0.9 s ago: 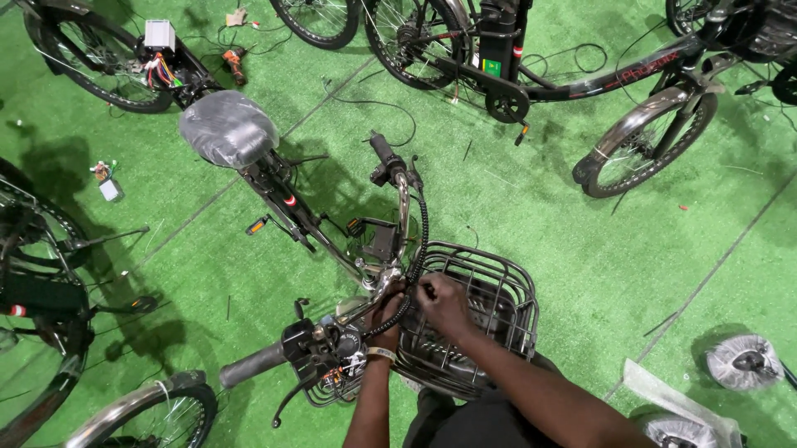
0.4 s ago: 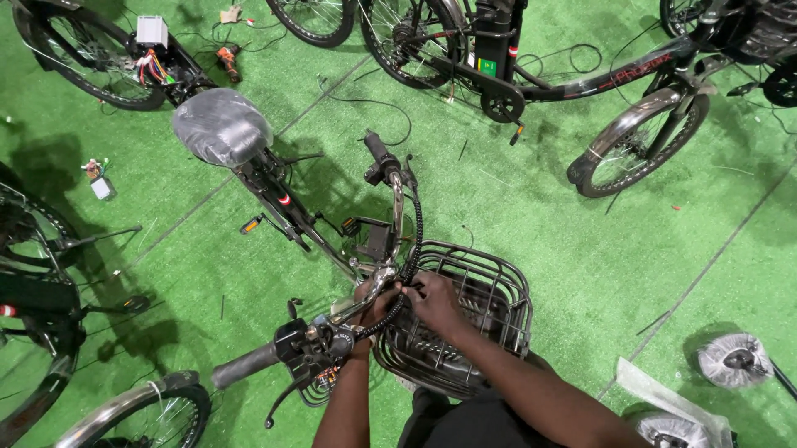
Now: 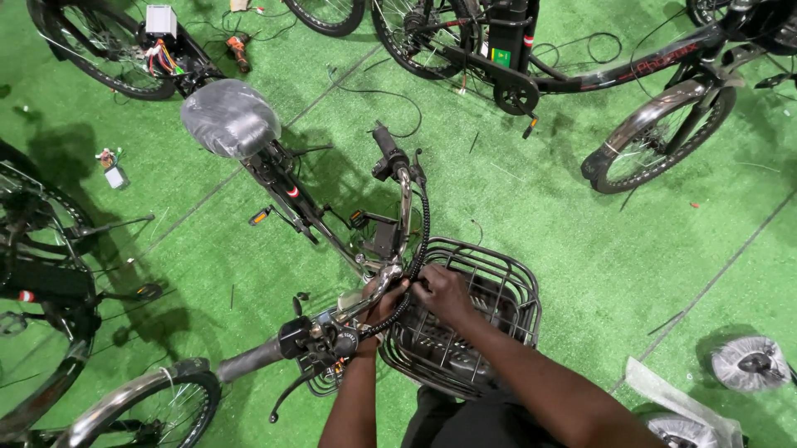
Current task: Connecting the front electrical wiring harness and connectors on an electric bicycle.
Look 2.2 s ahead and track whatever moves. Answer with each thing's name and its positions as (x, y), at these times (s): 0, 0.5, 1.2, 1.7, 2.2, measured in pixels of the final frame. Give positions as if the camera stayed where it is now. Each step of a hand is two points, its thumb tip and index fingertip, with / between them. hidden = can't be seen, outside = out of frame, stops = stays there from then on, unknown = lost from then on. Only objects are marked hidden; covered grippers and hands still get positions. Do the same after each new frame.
black spiral-wrapped wiring harness: (410, 284) (405, 284) (401, 292) (400, 292) (390, 308)
left hand: (412, 276)/(404, 271) (398, 283)/(382, 275) (393, 279)/(380, 274) (383, 290)/(378, 279) (364, 306)/(376, 297)
right hand: (418, 281)/(421, 274) (437, 259)/(435, 250) (393, 279)/(402, 269) (394, 287)/(402, 272) (370, 321)/(370, 312)

